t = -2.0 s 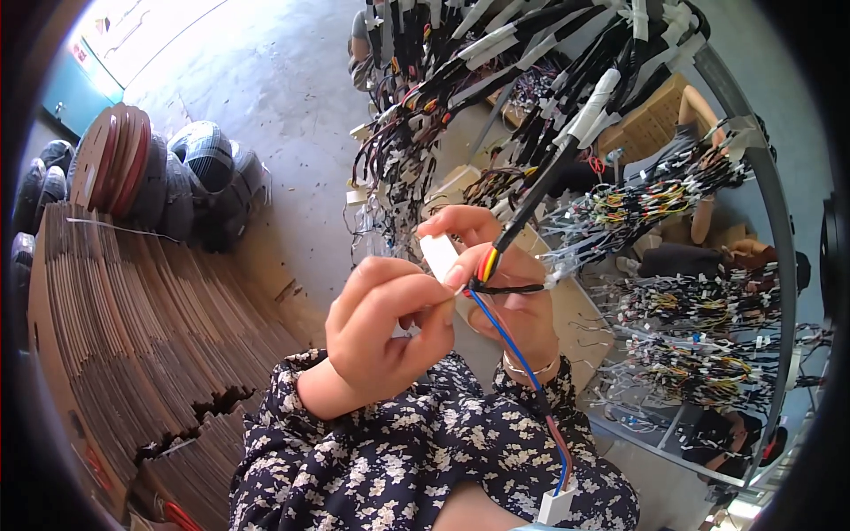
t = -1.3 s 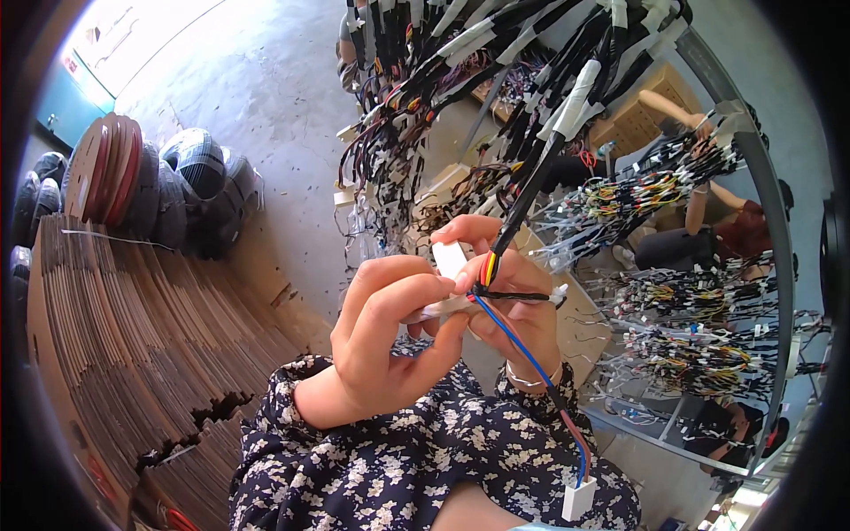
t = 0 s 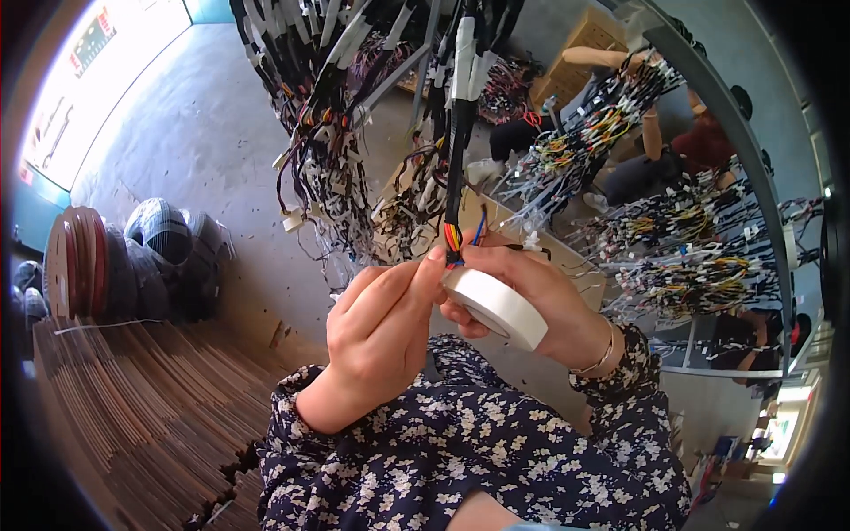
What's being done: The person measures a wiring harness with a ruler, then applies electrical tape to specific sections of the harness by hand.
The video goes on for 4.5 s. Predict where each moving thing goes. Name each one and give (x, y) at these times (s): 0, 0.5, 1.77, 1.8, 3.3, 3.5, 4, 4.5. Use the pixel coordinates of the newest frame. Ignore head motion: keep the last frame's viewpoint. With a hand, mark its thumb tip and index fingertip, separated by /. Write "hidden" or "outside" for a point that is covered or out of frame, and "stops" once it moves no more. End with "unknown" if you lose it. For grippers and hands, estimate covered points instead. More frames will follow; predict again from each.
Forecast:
white tape roll: (495, 308) (507, 311) (372, 194) (369, 195) (435, 270) (438, 276) (410, 271) (429, 281)
black wiring harness with white connectors: (453, 258) (458, 252) (412, 218) (411, 220) (422, 222) (420, 228) (387, 222) (409, 191)
left hand: (422, 285)/(435, 256) (424, 278)/(443, 248) (386, 240)/(404, 263) (383, 236)/(399, 259) (417, 210)/(412, 205) (419, 215)/(414, 205) (383, 207)/(393, 191) (384, 179)/(395, 174)
right hand: (472, 245)/(443, 266) (486, 244)/(457, 277) (411, 225)/(397, 205) (408, 222)/(392, 199) (454, 222)/(467, 183) (478, 303)/(484, 284) (441, 266)/(417, 227) (411, 245)/(429, 200)

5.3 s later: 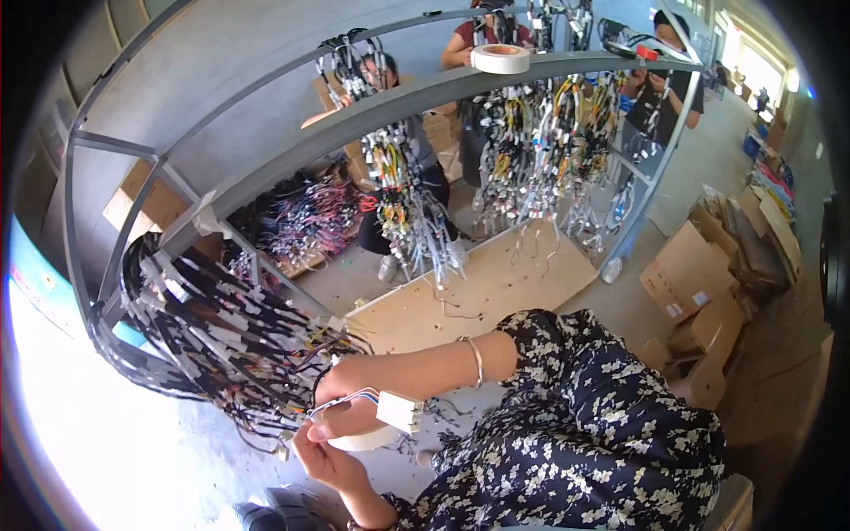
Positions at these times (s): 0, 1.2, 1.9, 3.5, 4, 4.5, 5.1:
white tape roll: (364, 435) (296, 423) hidden hidden hidden hidden (434, 414)
black wiring harness with white connectors: (311, 417) (306, 423) (317, 412) (307, 362) (324, 374) (323, 373) (304, 380)
left hand: (318, 426)/(313, 419) (288, 438)/(322, 433) (319, 428)/(338, 419) (290, 372)/(283, 353) (324, 379)/(321, 375) (323, 374)/(318, 371) (331, 395)/(322, 388)
right hand: (321, 433)/(352, 419) (366, 428)/(337, 401) (328, 426)/(325, 410) (337, 376)/(350, 370) (346, 387)/(350, 377) (346, 391)/(350, 387) (430, 423)/(433, 416)

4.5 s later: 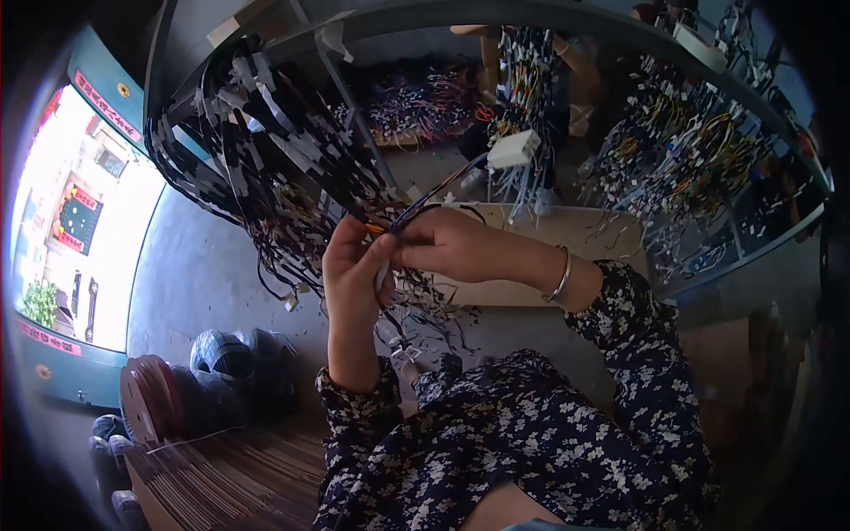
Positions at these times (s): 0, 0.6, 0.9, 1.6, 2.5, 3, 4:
white tape roll: hidden (459, 331) (517, 350) (576, 361) (524, 370) (478, 303) (501, 271)
black wiring harness with white connectors: (386, 231) (358, 231) (341, 236) (359, 277) (277, 297) (284, 302) (405, 236)
left hand: (386, 232)/(382, 226) (377, 259)/(372, 249) (397, 283)/(399, 273) (308, 286)/(320, 274) (470, 371)/(483, 358) (320, 405)/(327, 399) (393, 283)/(376, 239)
right hand: (400, 260)/(404, 259) (451, 338)/(457, 333) (513, 320)/(503, 332) (607, 339)/(569, 312) (532, 337)/(500, 338) (472, 274)/(447, 282) (514, 244)/(459, 266)

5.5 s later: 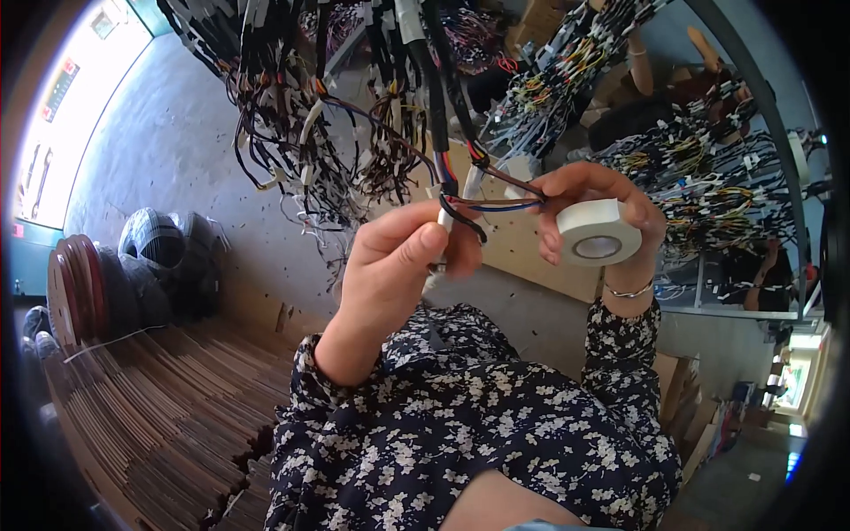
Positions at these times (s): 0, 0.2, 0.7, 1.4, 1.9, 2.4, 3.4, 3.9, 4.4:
white tape roll: (598, 235) (583, 232) (581, 242) (671, 218) (582, 284) (623, 230) (637, 247) (641, 264) (553, 251)
black wiring harness with white connectors: (479, 161) (476, 151) (472, 151) (455, 182) (441, 187) (464, 188) (499, 160) (497, 164) hidden
black wiring harness with white connectors: (448, 196) (447, 189) (429, 172) (408, 186) (399, 196) (402, 185) (361, 193) (262, 176) (425, 192)
left hand: (437, 224)/(460, 205) (437, 223)/(457, 211) (431, 211)/(425, 189) (439, 203)/(450, 191) (427, 206)/(433, 200) (420, 184)/(443, 188) (392, 202)/(410, 174) (282, 181)/(282, 155) (430, 219)/(421, 205)
right hand: (641, 202)/(545, 186) (627, 204)/(531, 185) (624, 214)/(516, 184) (718, 182)/(559, 154) (573, 332)/(506, 271) (692, 126)/(503, 120) (713, 189)/(557, 129) (715, 209)/(551, 145) (623, 208)/(491, 158)

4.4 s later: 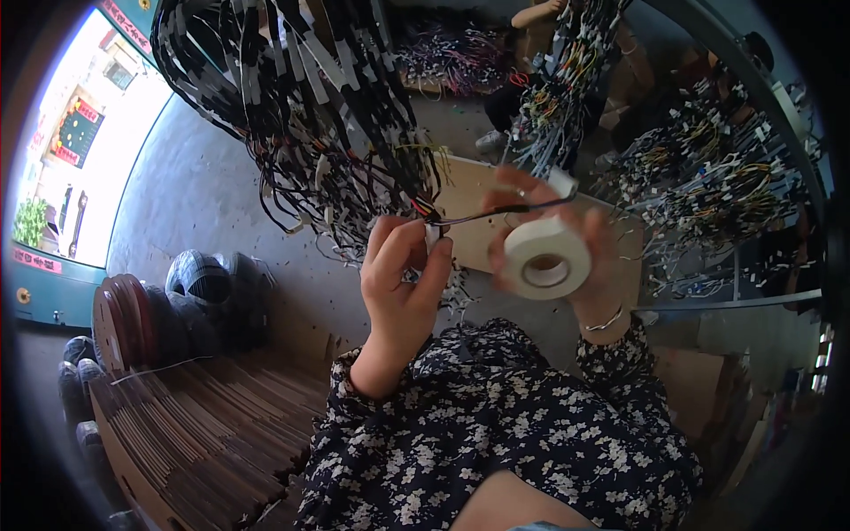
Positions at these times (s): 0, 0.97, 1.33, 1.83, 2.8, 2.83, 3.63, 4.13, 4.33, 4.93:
white tape roll: (546, 260) (578, 222) (543, 239) (471, 351) (426, 284) (427, 282) (405, 240) (410, 225) (416, 208) (417, 213)
black wiring harness with white connectors: (433, 220) (425, 176) (400, 225) (398, 229) (395, 249) (397, 248) (423, 245) (433, 231) (445, 232) (455, 242)
left hand: (440, 244)/(431, 233) (440, 243)/(422, 207) (408, 243)/(383, 241) (408, 236)/(384, 250) (386, 285)/(376, 256) (386, 283)/(375, 255) (388, 260)/(379, 253) (392, 223)/(388, 220) (390, 213)/(388, 211) (436, 254)/(428, 245)
right hand: (604, 209)/(484, 183) (585, 194)/(508, 186) (540, 229)/(510, 224) (472, 336)/(425, 341) (425, 325)/(394, 254) (428, 325)/(396, 255) (417, 293)/(395, 196) (409, 271)/(410, 175) (395, 257)/(420, 156) (444, 278)/(403, 186)

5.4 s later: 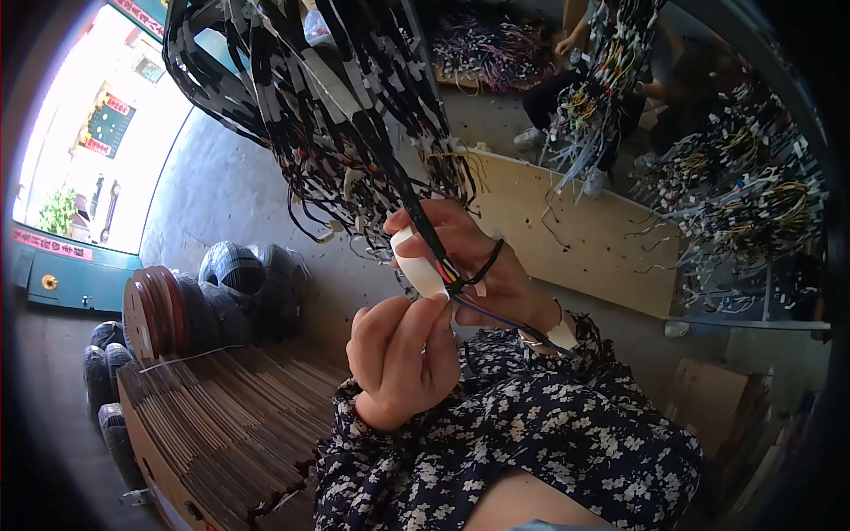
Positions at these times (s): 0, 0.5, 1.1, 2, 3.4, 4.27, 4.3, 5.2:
white tape roll: (420, 264) (407, 275) (406, 280) (469, 299) (507, 299) (349, 244) (350, 243) (377, 247)
black wiring harness with white connectors: (454, 288) (438, 294) (440, 294) (438, 263) (450, 252) (397, 244) (398, 244) (405, 243)
left hand: (440, 305)/(434, 294) (419, 308)/(410, 301) (427, 308)/(418, 300) (414, 298)/(421, 270) (439, 278)/(437, 258) (396, 259)/(393, 270) (392, 258)/(391, 269) (388, 254)/(353, 244)
right hand: (441, 317)/(403, 245) (430, 320)/(394, 263) (430, 326)/(391, 286) (443, 287)/(420, 274) (475, 239)/(454, 261) (442, 258)/(408, 271) (442, 262)/(409, 274) (396, 257)/(391, 205)

